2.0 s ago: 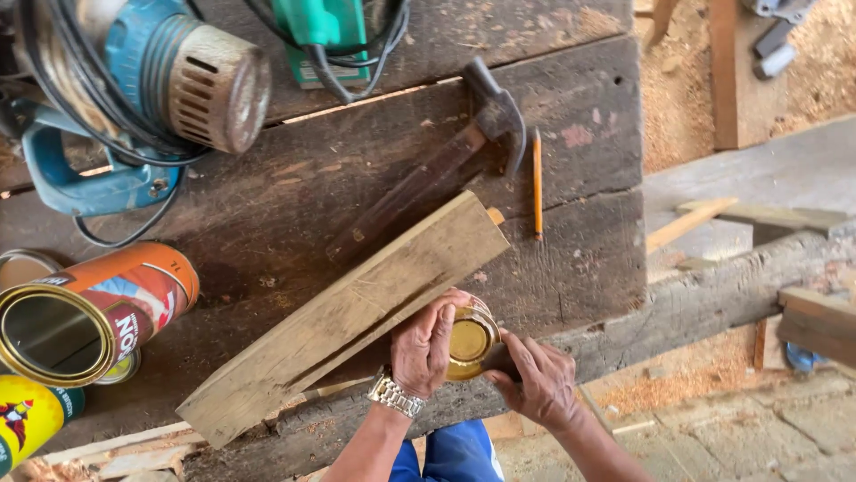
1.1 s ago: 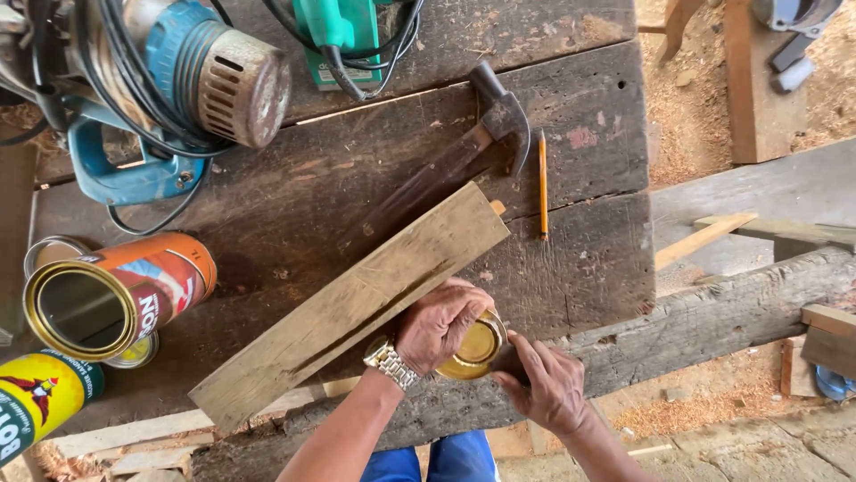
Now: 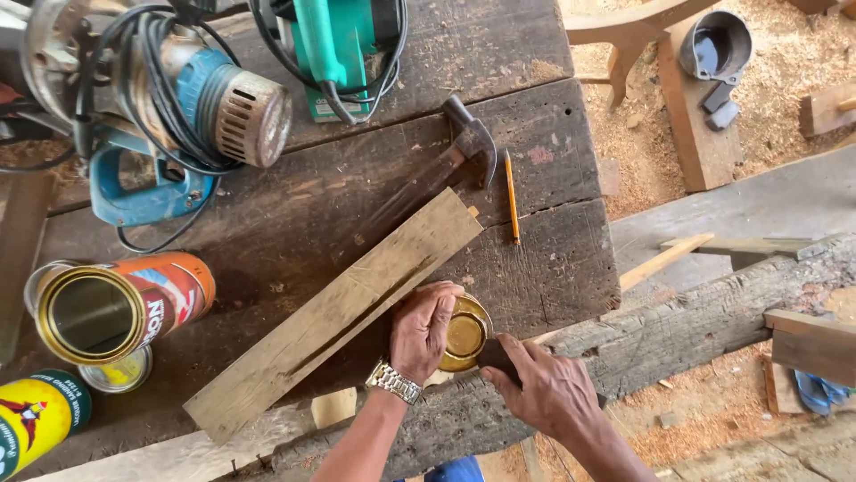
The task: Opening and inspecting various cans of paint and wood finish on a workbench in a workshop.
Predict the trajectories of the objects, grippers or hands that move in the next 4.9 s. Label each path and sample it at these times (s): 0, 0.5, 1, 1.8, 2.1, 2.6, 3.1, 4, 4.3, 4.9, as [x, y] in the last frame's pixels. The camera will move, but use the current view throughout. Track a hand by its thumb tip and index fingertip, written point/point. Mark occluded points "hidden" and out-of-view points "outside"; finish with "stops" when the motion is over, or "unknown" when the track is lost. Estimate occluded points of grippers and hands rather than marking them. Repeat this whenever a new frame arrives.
left hand: [448, 293]/[457, 286] [449, 295]/[460, 291] [457, 294]/[469, 295] [462, 289]/[471, 291] [457, 282]/[468, 285] [445, 295]/[452, 284] [448, 292]/[457, 283] [460, 297]/[467, 292] [470, 302]/[478, 301] [471, 302]/[479, 299]

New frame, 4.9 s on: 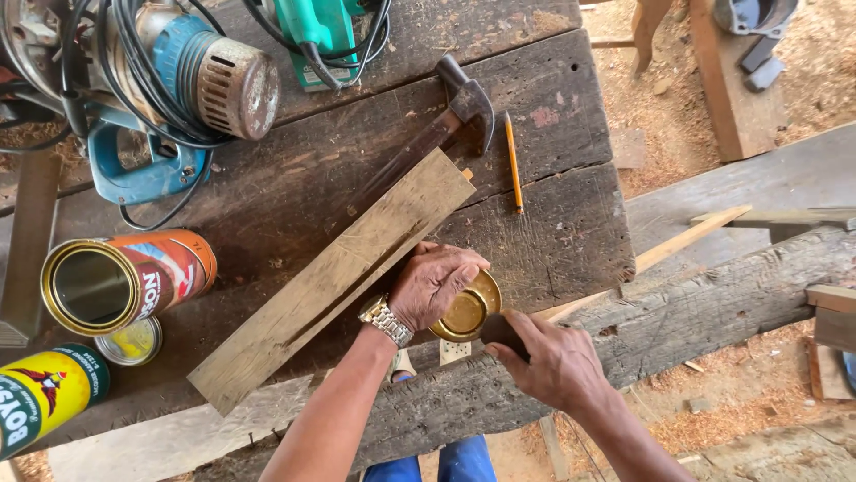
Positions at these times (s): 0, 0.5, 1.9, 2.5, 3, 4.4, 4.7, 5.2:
gold-topped metal can: [465, 305] [466, 306] [472, 308] [473, 299] [472, 297] [478, 299] [479, 295] [477, 292]
flat dark metal blade: [502, 332] [494, 338] [484, 363] [483, 342] [483, 336] [477, 341] [476, 337] [475, 331]
left hand: [475, 270]/[485, 268] [471, 265]/[482, 267] [474, 267]/[485, 270] [452, 268]/[463, 246] [444, 270]/[452, 245] [461, 287]/[462, 249] [462, 300]/[443, 251] [457, 295]/[440, 249]
right hand: [489, 347]/[500, 313] [476, 349]/[497, 320] [468, 369]/[489, 347] [464, 343]/[490, 326] [465, 336]/[490, 321] [466, 342]/[487, 335] [465, 336]/[485, 331] [463, 332]/[485, 326]

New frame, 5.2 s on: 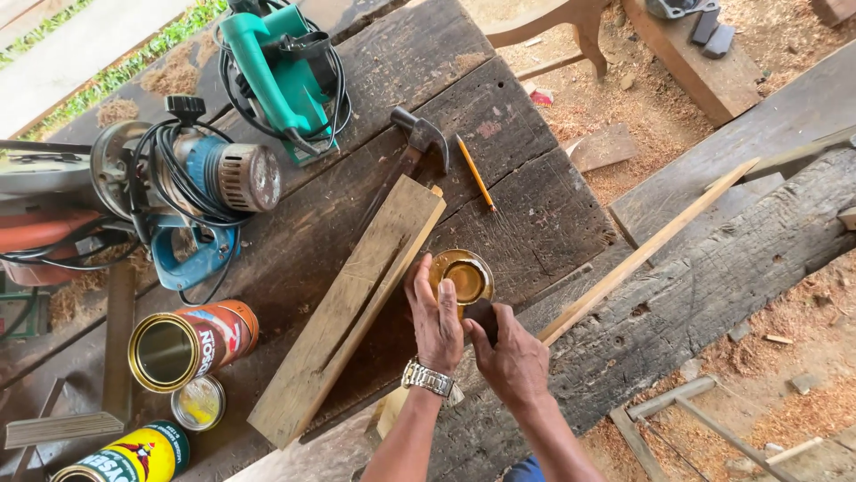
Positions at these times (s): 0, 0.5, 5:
flat dark metal blade: [481, 320] [487, 318] [518, 222]
right hand: [468, 323]/[491, 315] [473, 319]/[497, 312] [541, 205]/[534, 193]

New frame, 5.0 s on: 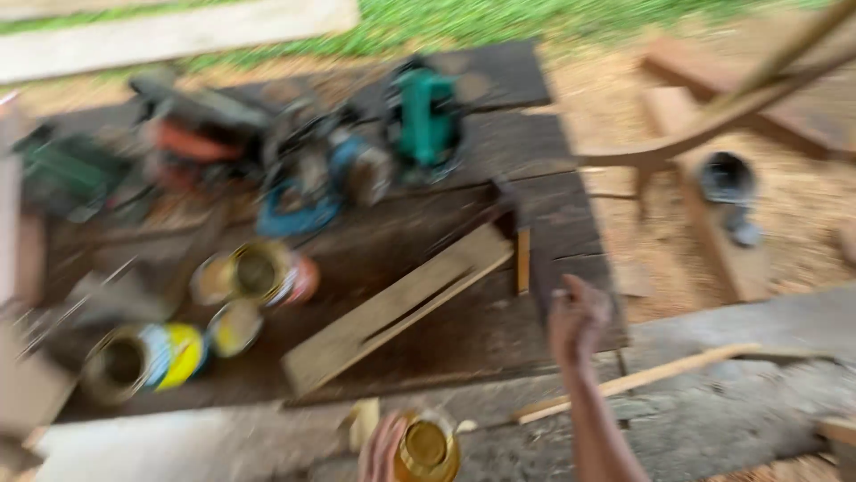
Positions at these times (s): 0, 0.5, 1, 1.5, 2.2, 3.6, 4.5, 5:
gold-topped metal can: hidden [366, 452] [316, 465] outside outside [178, 430] [193, 372] [189, 366]
small round gold lid: hidden [374, 436] [327, 447] [166, 474] [133, 476] [180, 391] stops
right hand: [576, 290]/[572, 278] [420, 472]/[438, 397] [341, 445]/[348, 399] outside/[178, 437] outside/[147, 438] outside/[198, 438] [179, 429]/[239, 341] [191, 402]/[208, 327]

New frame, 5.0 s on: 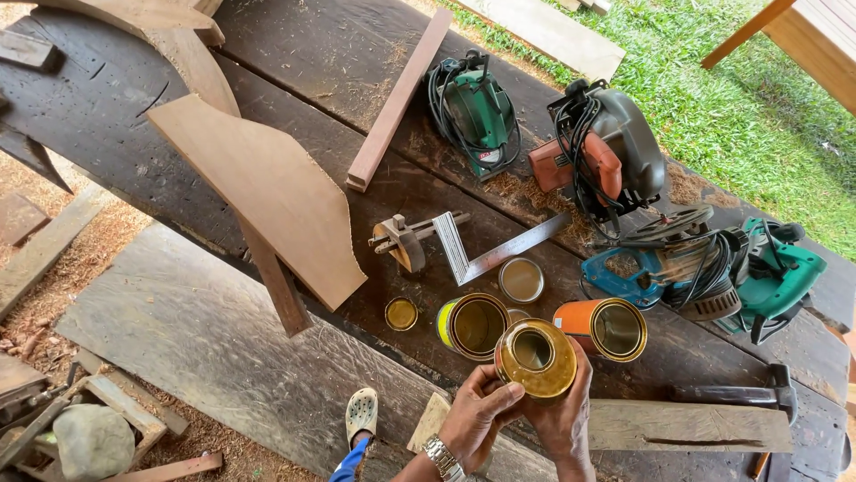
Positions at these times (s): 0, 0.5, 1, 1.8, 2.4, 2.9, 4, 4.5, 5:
gold-topped metal can: [536, 360] [534, 359] [527, 355] [521, 351] [519, 347] [519, 348] stops
left hand: [517, 384]/[510, 370] [417, 464]/[407, 452] outside/[355, 476] outside outside outside unknown
right hand: [507, 386]/[573, 341] [507, 390]/[563, 330] [504, 391]/[553, 324] [506, 391]/[548, 312] [507, 391]/[542, 305] [508, 391]/[539, 301] [500, 387]/[552, 317] [506, 394]/[556, 316] [509, 397]/[545, 310]

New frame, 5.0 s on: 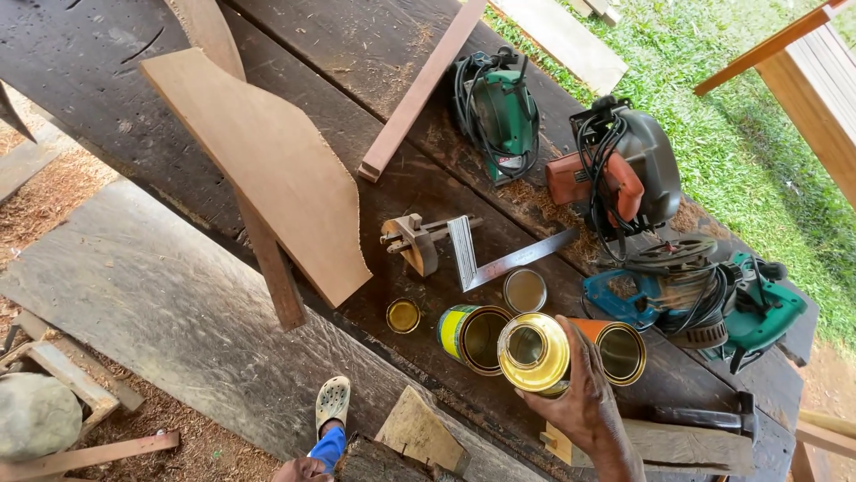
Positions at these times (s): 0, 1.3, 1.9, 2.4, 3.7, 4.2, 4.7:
right hand: [516, 394]/[563, 314] [517, 389]/[559, 311] [519, 388]/[565, 311] [519, 394]/[572, 325] [526, 382]/[580, 334] [511, 382]/[568, 336] [504, 390]/[562, 338]

